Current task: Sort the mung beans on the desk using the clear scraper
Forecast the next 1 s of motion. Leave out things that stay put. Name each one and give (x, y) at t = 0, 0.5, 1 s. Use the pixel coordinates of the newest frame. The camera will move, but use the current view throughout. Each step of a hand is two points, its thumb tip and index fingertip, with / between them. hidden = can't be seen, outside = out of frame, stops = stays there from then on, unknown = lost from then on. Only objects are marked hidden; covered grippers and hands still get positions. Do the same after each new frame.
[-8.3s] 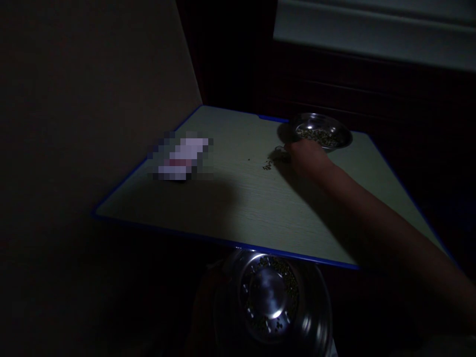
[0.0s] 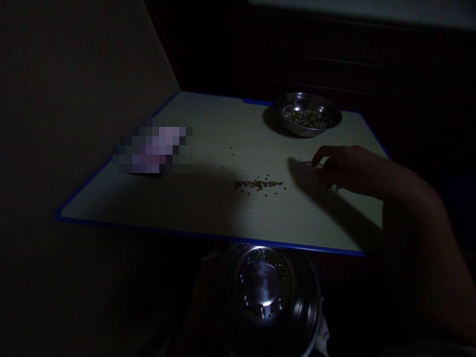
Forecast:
clear plastic scraper: (309, 175) (302, 177) (283, 185)
right hand: (320, 174)/(312, 170) (308, 177)/(304, 172) (292, 177)/(287, 173)

